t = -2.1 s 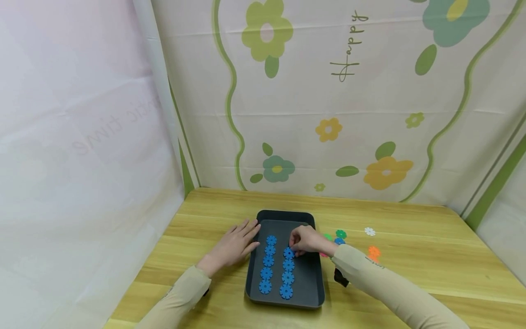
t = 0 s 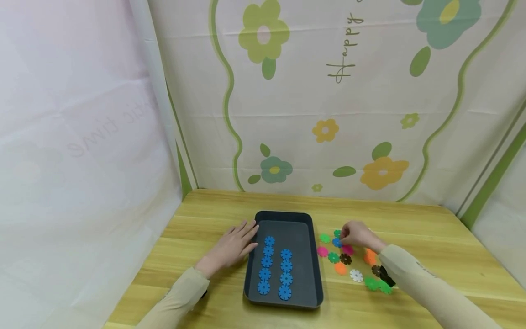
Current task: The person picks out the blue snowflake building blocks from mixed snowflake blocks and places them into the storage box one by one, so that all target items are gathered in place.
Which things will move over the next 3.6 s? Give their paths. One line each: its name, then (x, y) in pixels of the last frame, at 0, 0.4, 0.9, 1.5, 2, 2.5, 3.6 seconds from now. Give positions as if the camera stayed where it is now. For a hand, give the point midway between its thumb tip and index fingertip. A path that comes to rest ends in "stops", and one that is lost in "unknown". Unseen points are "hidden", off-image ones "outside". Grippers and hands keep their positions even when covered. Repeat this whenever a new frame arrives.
blue snowflake block: (337, 242) (336, 241) (334, 239) (331, 230) (302, 227) (288, 241) (287, 244)
right hand: (343, 245) (339, 245) (337, 242) (333, 230) (304, 226) (292, 238) (290, 240)

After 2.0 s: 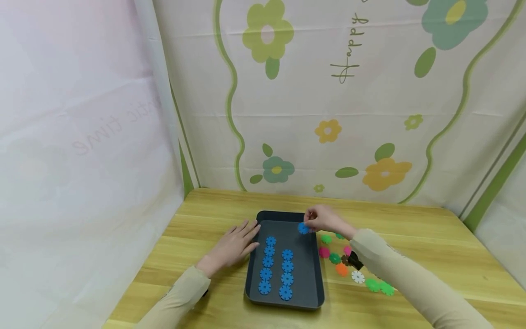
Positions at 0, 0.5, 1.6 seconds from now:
blue snowflake block: (304, 228) (290, 241) (289, 245)
right hand: (306, 226) (293, 238) (292, 240)

